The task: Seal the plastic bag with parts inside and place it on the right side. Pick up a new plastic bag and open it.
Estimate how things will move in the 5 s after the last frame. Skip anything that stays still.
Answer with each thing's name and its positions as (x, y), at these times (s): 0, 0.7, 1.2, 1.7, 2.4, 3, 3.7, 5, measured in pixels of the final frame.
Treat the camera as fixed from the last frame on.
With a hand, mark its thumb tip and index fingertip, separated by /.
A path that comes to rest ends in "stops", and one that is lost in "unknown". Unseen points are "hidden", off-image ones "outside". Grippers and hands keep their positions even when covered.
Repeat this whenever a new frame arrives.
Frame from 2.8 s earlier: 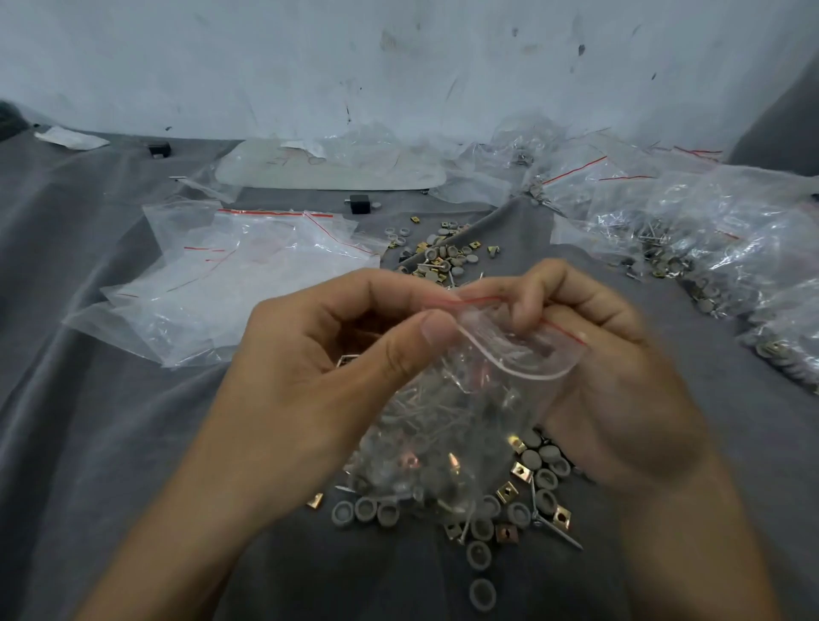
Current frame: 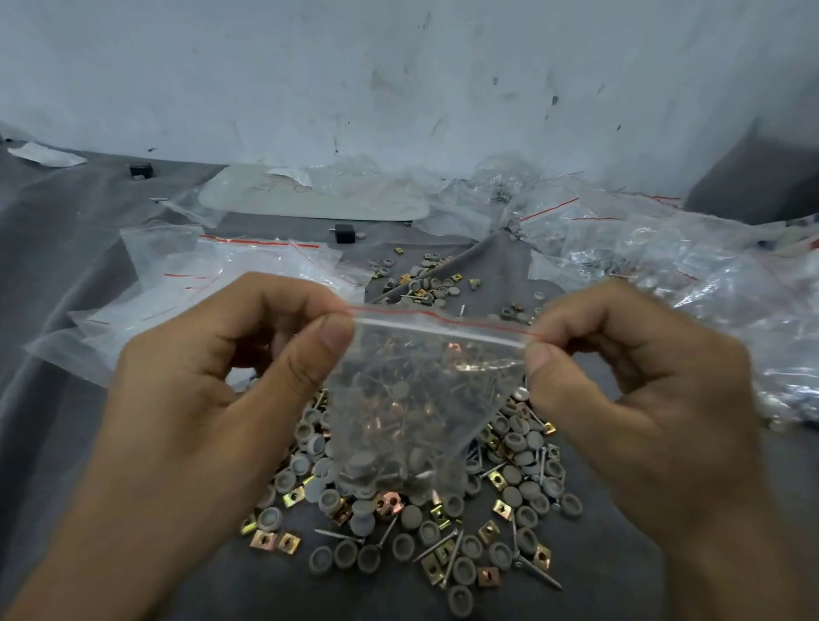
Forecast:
clear zip bag with red stripe: hidden hidden hidden hidden (248, 316) (370, 354) (410, 304) (425, 309)

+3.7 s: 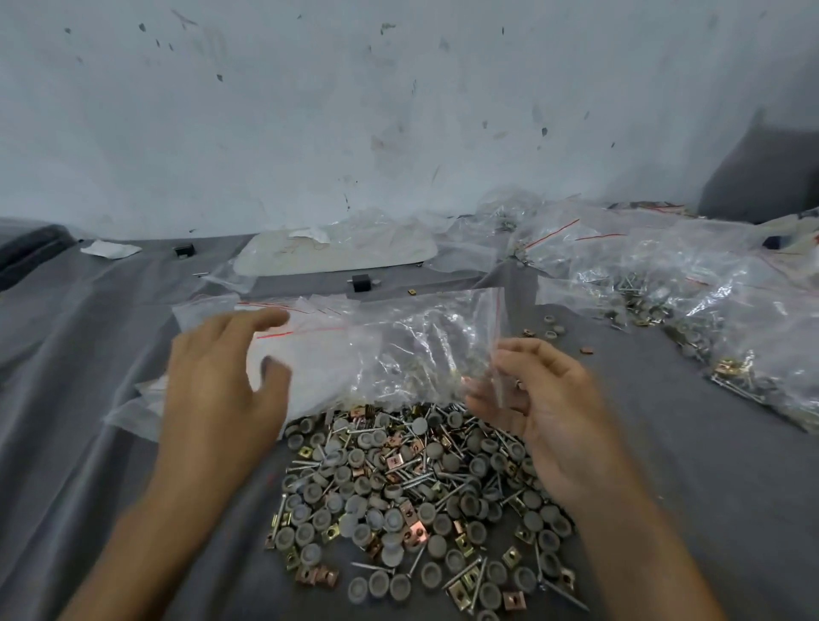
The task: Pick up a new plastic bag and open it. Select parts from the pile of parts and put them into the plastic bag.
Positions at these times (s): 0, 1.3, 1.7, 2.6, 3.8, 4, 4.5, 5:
clear zip bag with red stripe: (409, 352) (416, 359) (459, 456) (540, 380) (518, 392) (492, 396) (494, 399) (504, 402)
left hand: (281, 362)/(293, 317) (336, 369)/(369, 338) (406, 436)/(466, 393) (343, 391)/(343, 371) (387, 407)/(395, 405) (377, 405)/(391, 401) (451, 424)/(445, 392) (450, 420)/(439, 415)
right hand: (496, 353)/(487, 351) (514, 333)/(505, 330) unknown

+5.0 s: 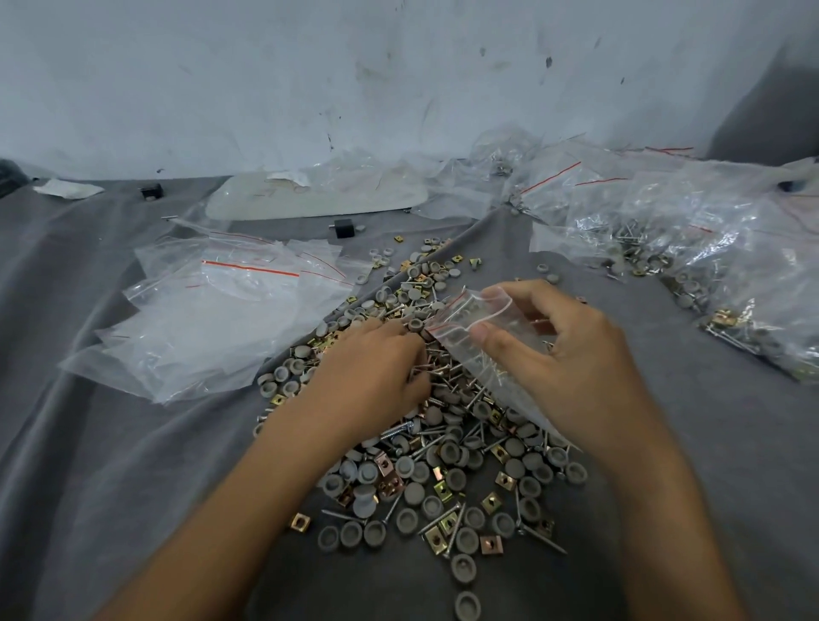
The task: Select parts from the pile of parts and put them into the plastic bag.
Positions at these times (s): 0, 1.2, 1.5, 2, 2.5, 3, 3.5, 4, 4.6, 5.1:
clear zip bag with red stripe: (489, 346) (461, 360) (465, 355) (556, 297) (487, 339) (454, 351) (454, 353) (455, 354) (487, 330) (534, 306)
silver screw: hidden hidden hidden hidden (363, 343) (396, 326) hidden hidden hidden hidden
left hand: (432, 368)/(421, 363) (416, 358)/(426, 338) (411, 332)/(417, 297) (367, 360)/(367, 364) (352, 344)/(356, 344) (378, 339)/(383, 333) (380, 346)/(392, 325) (382, 337)/(394, 305) (344, 332)/(354, 316) (386, 374)/(404, 347)
right hand: (475, 330)/(479, 299) (437, 371)/(435, 333) (448, 358)/(443, 318) (603, 259)/(605, 235) (484, 324)/(488, 290) (445, 357)/(441, 314) (445, 360)/(438, 319) (448, 359)/(441, 316) (495, 312)/(494, 279) (569, 269)/(570, 250)

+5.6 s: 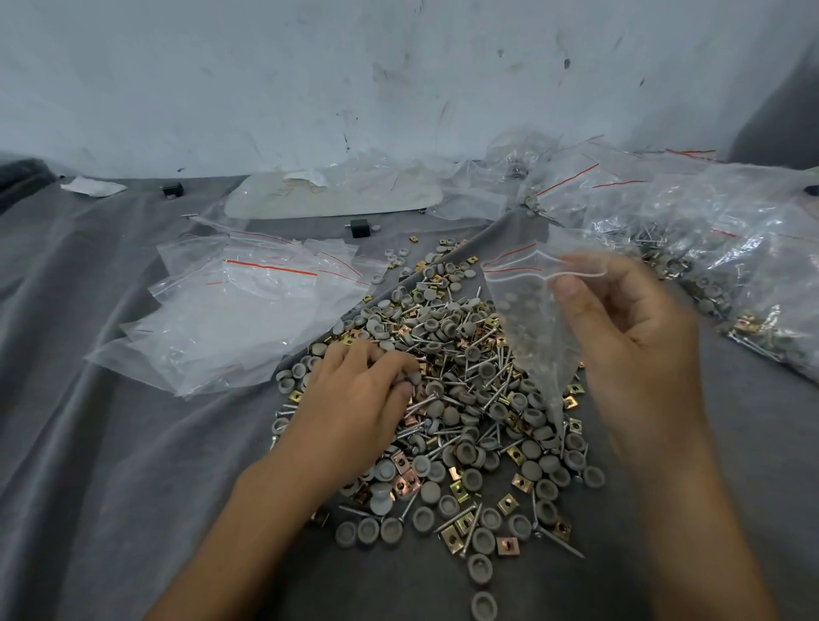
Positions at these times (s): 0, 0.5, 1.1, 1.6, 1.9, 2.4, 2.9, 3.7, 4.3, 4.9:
clear zip bag with red stripe: (535, 314) (507, 330) (459, 354) (478, 346) (472, 349) (466, 355) (486, 344) (487, 346) (452, 364) (503, 337)
left hand: (410, 378)/(419, 359) (413, 379)/(420, 365) (404, 337)/(411, 308) (395, 409)/(381, 396) (382, 402)/(383, 393) (383, 357)/(376, 364) (421, 354)/(420, 352) (416, 361)/(422, 363) (410, 344)/(421, 345) (424, 364)/(432, 353)
right hand: (567, 275)/(560, 259) (528, 298)/(518, 276) (465, 345)/(451, 320) (491, 325)/(479, 297) (485, 330)/(474, 300) (477, 338)/(466, 308) (503, 320)/(491, 290) (501, 319)/(488, 291) (459, 357)/(440, 328) (523, 302)/(513, 274)

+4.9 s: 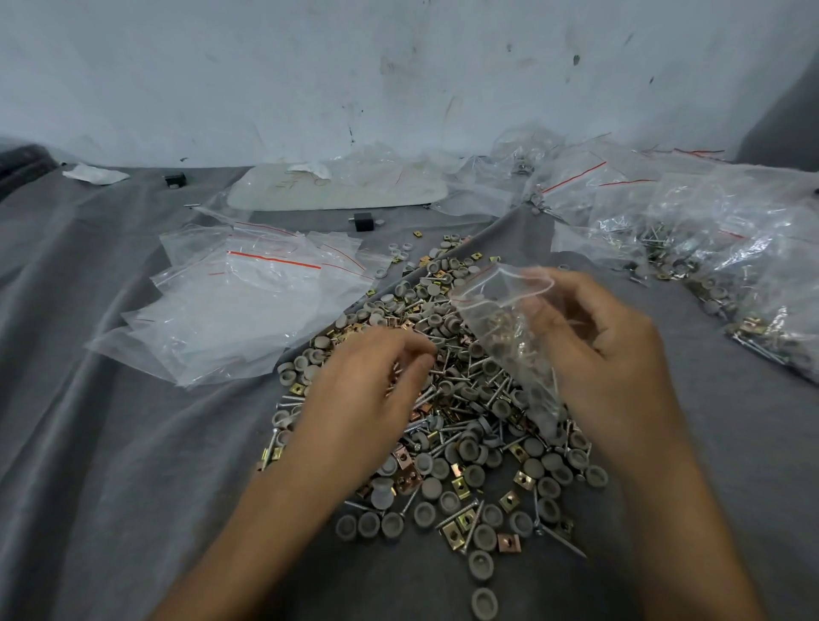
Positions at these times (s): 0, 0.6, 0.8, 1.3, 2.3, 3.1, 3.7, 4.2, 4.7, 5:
clear zip bag with red stripe: (509, 333) (511, 333) (510, 333) (511, 331) (473, 356) (483, 351) (493, 346) (481, 356) (496, 340) (498, 340)
left hand: (428, 358)/(437, 348) (471, 394)/(473, 376) (463, 380)/(468, 367) (439, 368)/(446, 360) (424, 331)/(431, 314) (381, 332)/(400, 310) (439, 403)/(439, 373) (402, 340)/(412, 336) (430, 357)/(434, 349) (458, 393)/(441, 365)
right hand: (531, 299)/(522, 269) (531, 300)/(522, 271) (531, 298)/(523, 271) (534, 300)/(520, 274) (484, 342)/(468, 312) (496, 327)/(480, 302) (510, 320)/(491, 295) (495, 331)/(475, 305) (518, 311)/(504, 284) (518, 311)/(503, 284)

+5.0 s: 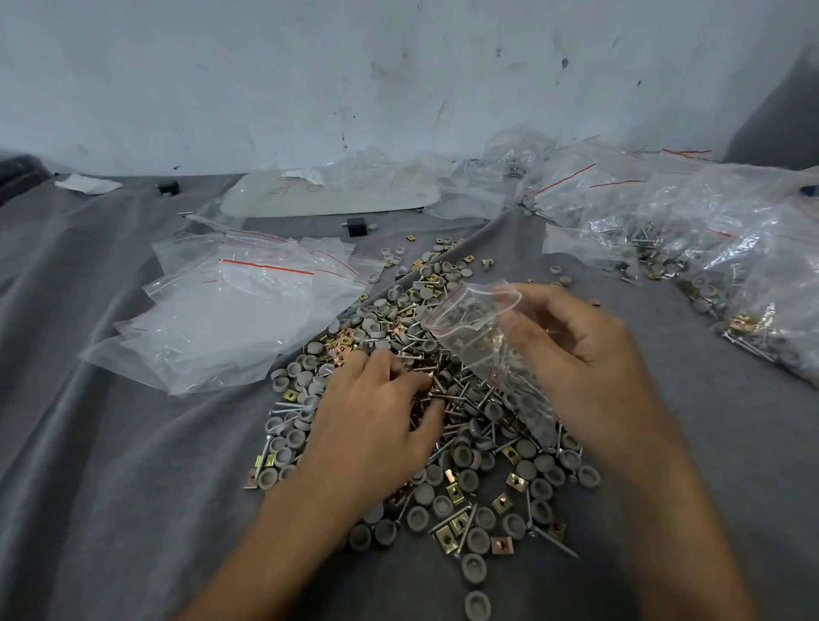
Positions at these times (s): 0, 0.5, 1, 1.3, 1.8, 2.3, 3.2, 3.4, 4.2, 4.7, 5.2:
clear zip bag with red stripe: (486, 343) (483, 344) (474, 355) (472, 357) (453, 364) (476, 353) (480, 352) (465, 362) (492, 341) (486, 342) (483, 344)
left hand: (450, 396)/(433, 369) (444, 409)/(434, 390) (426, 412)/(429, 401) (415, 386)/(419, 391) (404, 338)/(398, 358) (424, 383)/(425, 382) (409, 362)/(409, 380) (381, 327)/(382, 356) (436, 384)/(445, 366) (461, 390)/(452, 372) (466, 404)/(456, 387)
right hand: (506, 314)/(490, 287) (501, 318)/(484, 293) (489, 329)/(471, 305) (486, 332)/(467, 305) (464, 352)/(444, 330) (493, 324)/(474, 302) (498, 320)/(476, 299) (480, 337)/(460, 314) (517, 304)/(501, 280) (508, 309)/(492, 290) (504, 309)/(487, 290)

